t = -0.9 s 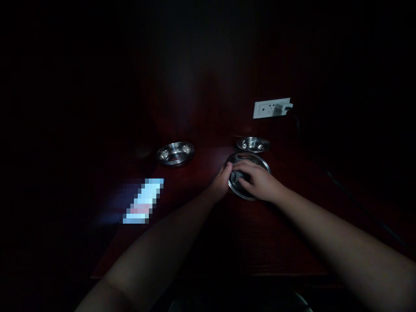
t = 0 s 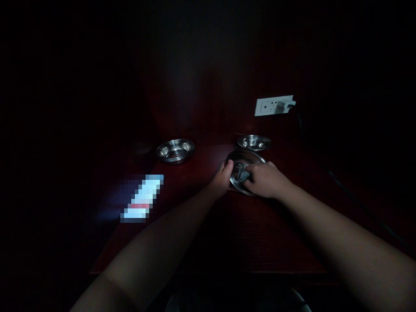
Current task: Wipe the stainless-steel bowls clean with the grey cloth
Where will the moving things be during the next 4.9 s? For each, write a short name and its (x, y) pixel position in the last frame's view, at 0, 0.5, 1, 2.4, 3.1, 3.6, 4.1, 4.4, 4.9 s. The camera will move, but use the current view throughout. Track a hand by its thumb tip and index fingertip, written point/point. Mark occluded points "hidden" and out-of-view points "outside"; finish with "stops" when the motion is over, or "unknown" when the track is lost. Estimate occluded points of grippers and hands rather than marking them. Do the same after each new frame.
grey cloth: (243, 173) (239, 175) (252, 153) (241, 170) (242, 180) (240, 175) stops
right hand: (245, 181)/(245, 178) (239, 181)/(235, 179) (257, 162)/(249, 153) (242, 181)/(243, 173) (238, 186)/(239, 187) (241, 184)/(229, 176) (239, 182)/(233, 169) (240, 181)/(235, 170) (243, 181)/(240, 174)

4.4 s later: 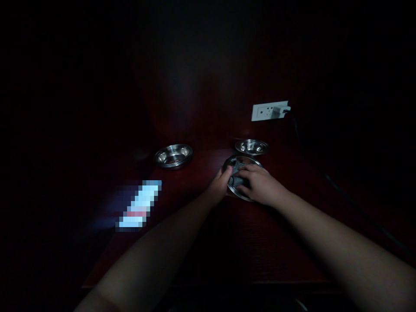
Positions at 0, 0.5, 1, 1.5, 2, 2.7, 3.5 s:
grey cloth: (238, 174) (238, 177) (240, 178) (240, 180) (239, 180) (247, 162) hidden
left hand: (231, 165)/(234, 163) (230, 165)/(234, 165) (231, 165)/(235, 165) (231, 166)/(234, 166) (230, 166)/(234, 165) (230, 166)/(233, 164) (221, 163)/(228, 165)
right hand: (238, 186)/(233, 175) (242, 186)/(238, 179) (243, 185)/(240, 183) (242, 186)/(241, 185) (242, 180)/(233, 170) (251, 165)/(250, 161) unknown

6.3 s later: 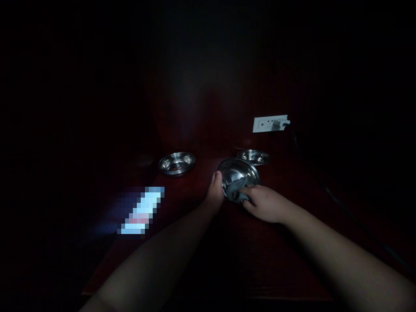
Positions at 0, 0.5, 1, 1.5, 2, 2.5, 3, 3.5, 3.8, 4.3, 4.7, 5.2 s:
stainless-steel bowl: (239, 180) (242, 183) (244, 186) (241, 182) (237, 179) (245, 181) (248, 184) (244, 183) (244, 183) (242, 182) (240, 181) (244, 186)
grey cloth: (238, 191) (236, 176) (235, 190) (235, 192) (238, 187) (235, 187) (241, 175) (244, 176) (244, 183) (242, 191) (238, 190) (240, 185)
left hand: (217, 171)/(223, 170) (223, 171)/(229, 170) (223, 171)/(230, 172) (220, 171)/(227, 171) (220, 170)/(224, 170) (223, 171)/(237, 175) (234, 176)/(236, 171) (231, 176)/(233, 171) (232, 177)/(234, 172) (231, 175)/(232, 171) (230, 173)/(229, 170) (227, 173)/(233, 174)
right hand: (244, 201)/(240, 203) (240, 190)/(237, 175) (238, 201)/(226, 191) (236, 202)/(239, 205) (238, 200)/(238, 197) (234, 198)/(224, 181) (240, 189)/(236, 171) (247, 190)/(244, 182) (247, 190)/(247, 188) (246, 194)/(249, 197) (241, 197)/(240, 199) (239, 198)/(228, 184)

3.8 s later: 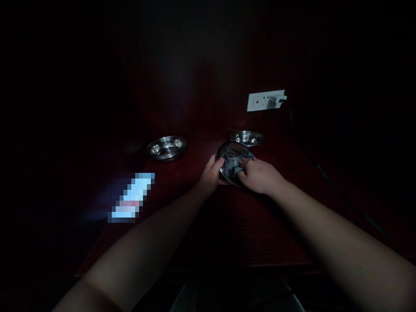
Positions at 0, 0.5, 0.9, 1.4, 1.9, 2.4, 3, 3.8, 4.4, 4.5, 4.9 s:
grey cloth: (237, 165) (234, 173) (229, 172) (232, 166) (230, 164) (231, 160) (237, 160) (242, 160) (238, 164) stops
left hand: (224, 158)/(226, 154) (223, 157)/(224, 153) (221, 155)/(221, 153) (219, 155)/(225, 156) (221, 155)/(226, 154) (220, 155)/(225, 153) (222, 156)/(224, 154) (220, 156)/(225, 155) (220, 155)/(223, 153) (219, 154)/(223, 153) (216, 154)/(219, 152)
right hand: (239, 171)/(239, 169) (238, 175)/(241, 178) (233, 179)/(232, 180) (231, 179)/(220, 167) (229, 180)/(223, 164) (227, 178)/(225, 158) (228, 173)/(234, 162) (228, 200)/(220, 176) (228, 192)/(228, 168) (229, 200)/(226, 172) (235, 197)/(224, 169)

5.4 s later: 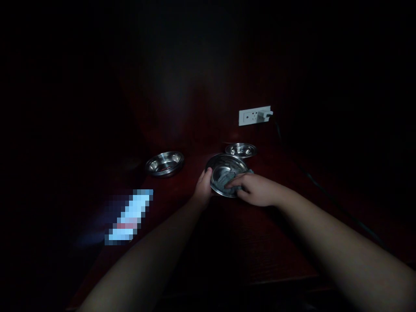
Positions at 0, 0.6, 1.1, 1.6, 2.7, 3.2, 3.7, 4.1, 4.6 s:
stainless-steel bowl: (227, 175) (227, 175) (234, 179) stops
grey cloth: (231, 180) (227, 181) (229, 175) (231, 172) (230, 182) (231, 182) (233, 182) (233, 185) (234, 187)
left hand: (210, 167)/(215, 167) (210, 167)/(216, 166) (219, 171)/(227, 170) (224, 180)/(227, 172) (219, 175)/(224, 169) (220, 175)/(222, 168) (220, 173)/(223, 169) (217, 170)/(224, 169) (217, 169)/(226, 170)
right hand: (236, 191)/(224, 191) (230, 200)/(219, 193) (230, 188)/(216, 173) (230, 182)/(228, 169) (234, 190)/(224, 181) (233, 193)/(227, 180) (233, 193)/(232, 191) (231, 194)/(235, 198) (231, 195)/(233, 198)

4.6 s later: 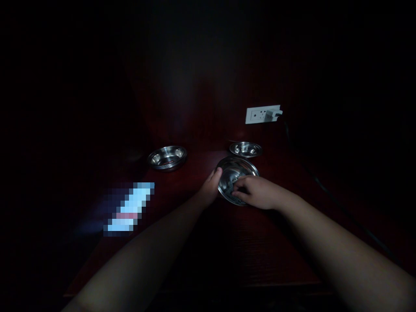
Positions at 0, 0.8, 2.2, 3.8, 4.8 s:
stainless-steel bowl: (238, 180) (239, 181) (235, 176) (223, 169) (226, 170)
grey cloth: (237, 185) (234, 187) (231, 183) (227, 182) (235, 181)
left hand: (220, 166)/(229, 168) (222, 167)/(230, 167) (216, 165)/(223, 164) (209, 169)/(215, 170) (210, 160)/(225, 161)
right hand: (233, 194)/(235, 196) (234, 195)/(237, 196) (228, 200)/(229, 196) (228, 195)/(215, 183) (237, 196)/(219, 186)

